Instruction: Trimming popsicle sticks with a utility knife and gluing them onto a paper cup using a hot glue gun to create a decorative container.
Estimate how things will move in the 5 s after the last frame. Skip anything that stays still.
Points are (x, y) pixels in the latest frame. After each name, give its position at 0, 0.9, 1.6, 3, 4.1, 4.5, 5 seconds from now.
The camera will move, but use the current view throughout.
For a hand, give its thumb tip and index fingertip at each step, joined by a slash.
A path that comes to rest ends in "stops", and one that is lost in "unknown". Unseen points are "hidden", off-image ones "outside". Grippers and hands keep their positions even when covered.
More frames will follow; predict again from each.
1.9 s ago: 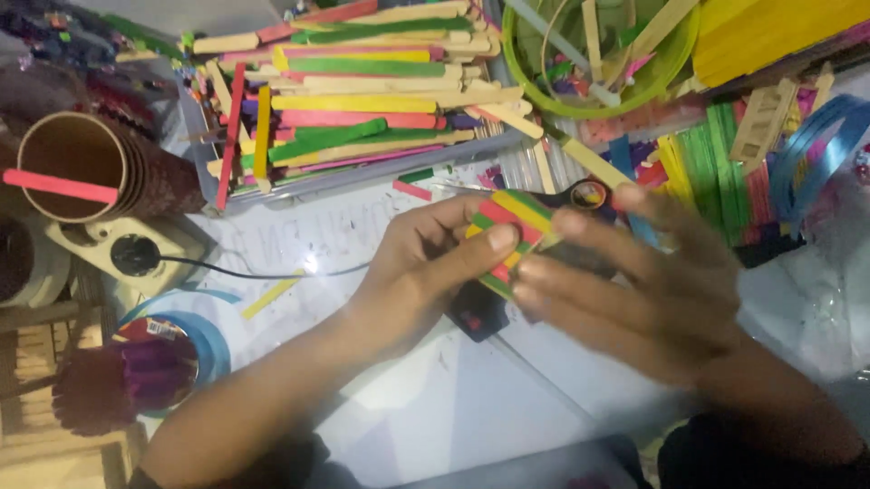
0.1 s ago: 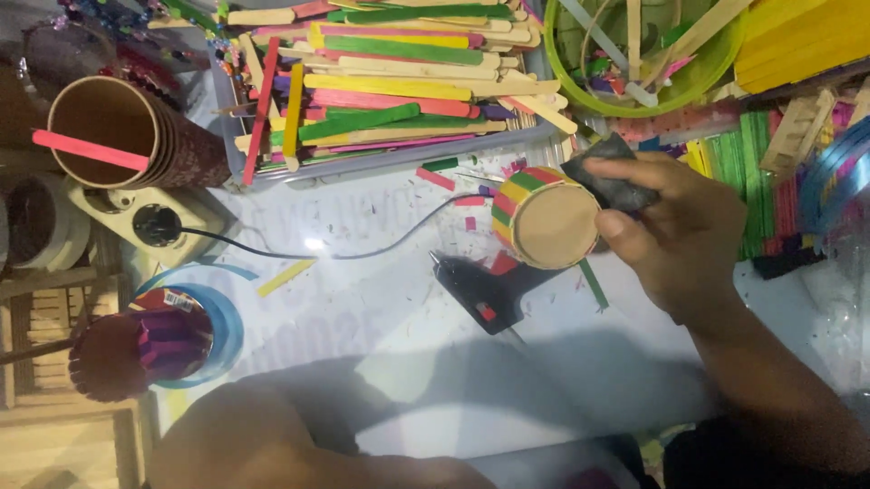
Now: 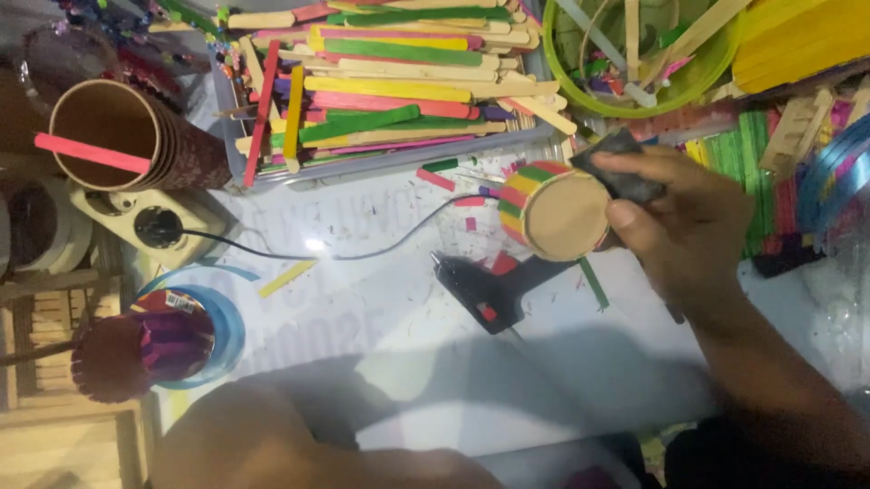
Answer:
small cup covered in green, yellow and pink sticks: (555, 212) (532, 230) (567, 219) (587, 219) (213, 335) (219, 301) (219, 301)
dark piece of sandpaper: (618, 167) (592, 195) (632, 185) (655, 163) (589, 227) stops
right hand: (616, 197)/(606, 157) (586, 221)/(584, 192) (634, 212)/(612, 175) (586, 268)/(629, 191) (601, 252)/(569, 219) (594, 259)/(564, 220) (585, 253)/(564, 225)

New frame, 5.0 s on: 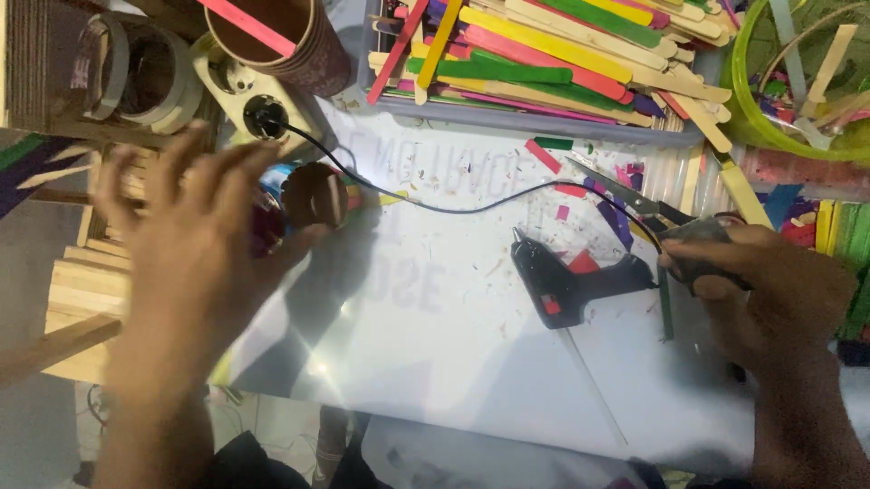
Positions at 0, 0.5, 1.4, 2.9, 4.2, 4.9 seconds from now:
small cup covered in green, yellow and pink sticks: (321, 197) (386, 171) (373, 144) stops
cup covered in purple and pink sticks: (261, 224) (261, 224) (241, 227) (676, 258) (679, 227) (684, 280)
dark piece of sandpaper: (699, 251) (686, 246) (690, 243) (765, 242) (745, 259) hidden
left hand: (319, 239)/(274, 151) (388, 199)/(383, 116) (282, 274)/(210, 167) (705, 265)/(736, 181) (691, 190)/(705, 167) (664, 382)/(772, 206)
right hand: (696, 275)/(667, 241) (687, 280)/(663, 254) (683, 271)/(670, 250) (646, 325)/(733, 224) (713, 276)/(744, 267) (613, 339)/(714, 214)

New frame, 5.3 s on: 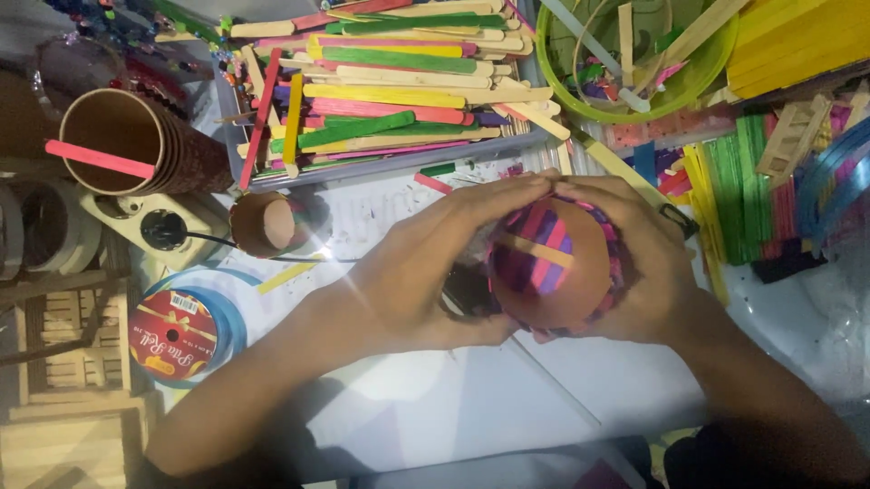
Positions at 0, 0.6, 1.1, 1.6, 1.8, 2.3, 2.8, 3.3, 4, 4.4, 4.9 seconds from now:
small cup covered in green, yellow and pink sticks: (269, 224) (269, 224) (269, 224) (269, 224) (269, 224) (269, 224) (269, 224) (269, 224) (158, 299) (60, 370) (102, 353)
cup covered in purple and pink sticks: (555, 265) (525, 284) (532, 288) (525, 283) (531, 282) (523, 298) (200, 344) (113, 347) (83, 371) stops
left hand: (527, 328)/(534, 189) (520, 345)/(532, 216) (507, 333)/(535, 228) (495, 323)/(529, 237) (520, 304)/(533, 217) (496, 296)/(517, 237) (266, 376)/(180, 299) (227, 346)/(52, 307) (184, 331)/(164, 331) (65, 408)/(57, 409) (112, 378)/(102, 383)
right hand: (533, 336)/(569, 191) (543, 309)/(561, 209) (551, 302)/(563, 214) (543, 306)/(559, 211) (550, 297)/(571, 212) (539, 315)/(563, 220) (570, 253)/(556, 220) (569, 240)/(555, 217) (558, 267)/(544, 234) (555, 269)/(536, 239) (555, 268)/(537, 238)

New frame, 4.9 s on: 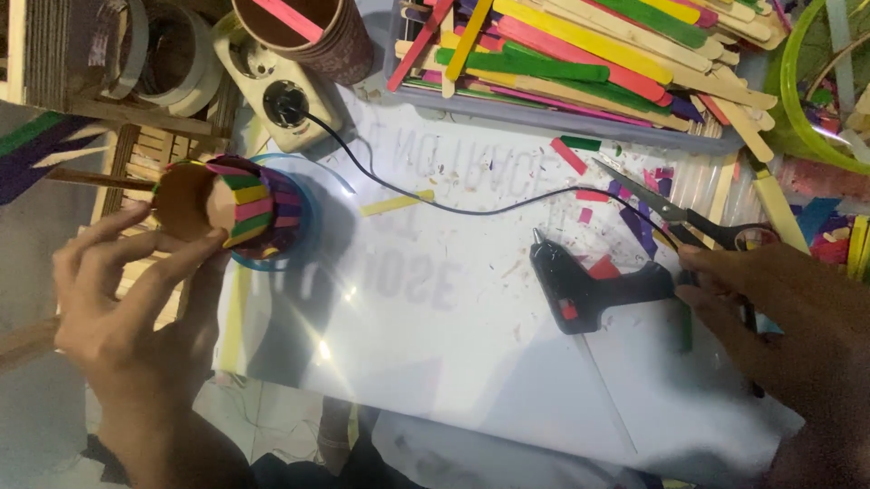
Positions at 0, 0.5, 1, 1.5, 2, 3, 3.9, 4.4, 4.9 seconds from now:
small cup covered in green, yellow and pink sticks: (211, 204) (227, 207) (240, 202) (225, 189) (221, 187) (213, 183) stops
cup covered in purple and pink sticks: (272, 213) (272, 213) (270, 207) (252, 194) stops
dark piece of sandpaper: hidden hidden hidden hidden hidden (827, 249) (808, 252) (799, 253) (799, 253)
stack of red paper cups: (304, 30) (304, 30) (304, 30) (304, 30) outside (724, 300) (771, 234) hidden hidden
single red printed paper cup: hidden hidden hidden hidden hidden hidden (591, 152) (269, 60) (323, 63)
pink popsicle stick: (288, 16) (288, 16) (288, 16) (288, 16) outside (649, 251) (482, 239) stops
left hand: (217, 232)/(213, 235) (236, 243)/(225, 229) (254, 219)/(210, 158) (254, 211)/(206, 139) (315, 59)/outside (699, 409)/(704, 350) (482, 228)/(470, 183) (32, 172)/(28, 165) outside/(56, 9)
right hand: (690, 290)/(684, 252) (688, 291)/(682, 251) (688, 292)/(684, 247) (702, 287)/(690, 255) (732, 261)/(715, 230) (637, 358)/(760, 234) (693, 318)/(821, 215) (407, 200)/(419, 106) (400, 20)/outside

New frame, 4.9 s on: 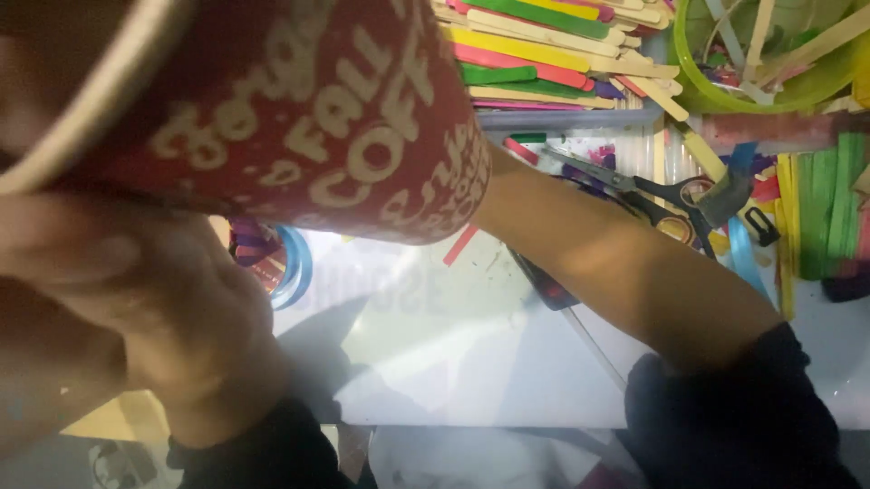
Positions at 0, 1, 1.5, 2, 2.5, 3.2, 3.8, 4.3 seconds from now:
dark piece of sandpaper: (725, 200) (725, 200) (725, 200) (739, 209) (828, 136) (816, 156) stops
single red printed paper cup: (285, 115) (636, 212) (603, 140) (619, 142) (607, 115) (647, 204) (632, 191) (623, 165)
black-handled scissors: (632, 186) (632, 186) (632, 186) (632, 186) (632, 186) (632, 186) (697, 211) (707, 228)
left hand: (27, 231)/(52, 109) (623, 273)/(618, 141) (581, 204)/(559, 86) (585, 192)/(538, 82) (578, 159)/(550, 153) (615, 233)/(591, 149) (608, 189)/(565, 163) (579, 148)/(557, 112)
right hand: (345, 71)/(347, 8) (654, 268)/(721, 146) (601, 284)/(579, 249) (719, 223)/(736, 179) (748, 203)/(726, 157) (637, 285)/(729, 149) (691, 242)/(690, 206) (745, 276)/(725, 214)

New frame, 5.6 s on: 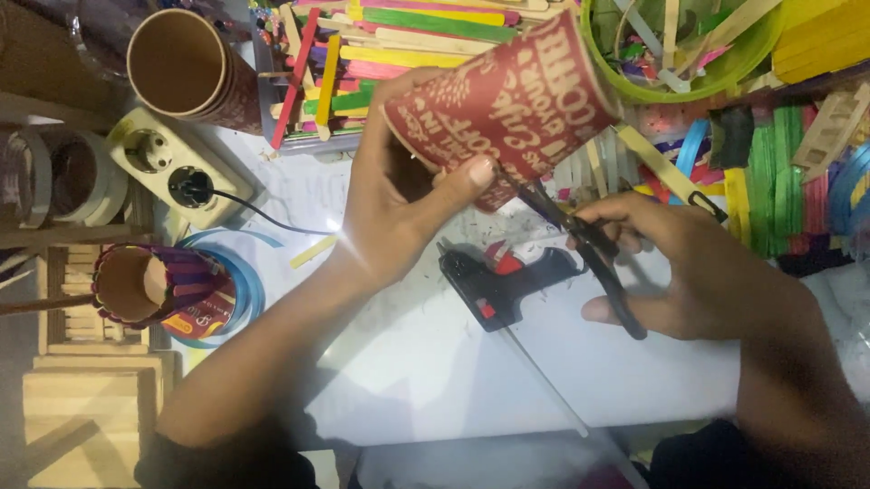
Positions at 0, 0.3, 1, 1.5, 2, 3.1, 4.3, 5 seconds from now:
single red printed paper cup: (500, 111) (488, 97) (513, 118) (524, 98) (524, 99) (519, 100) (542, 114) (544, 130)
black-handled scissors: (568, 224) (572, 225) (580, 227) (590, 218) (581, 214) (568, 209) (571, 211) (574, 217)
left hand: (488, 172)/(441, 81) (477, 164)/(434, 70) (516, 195)/(465, 86) (526, 173)/(480, 80) (523, 170)/(481, 93) (515, 169)/(479, 91) (520, 166)/(514, 201) (516, 162)/(533, 150)
right hand: (596, 330)/(577, 222) (602, 331)/(583, 222) (602, 325)/(584, 222) (604, 305)/(593, 213) (586, 299)/(573, 246) (565, 302)/(563, 246) (571, 311)/(570, 257) (571, 315)/(568, 264)

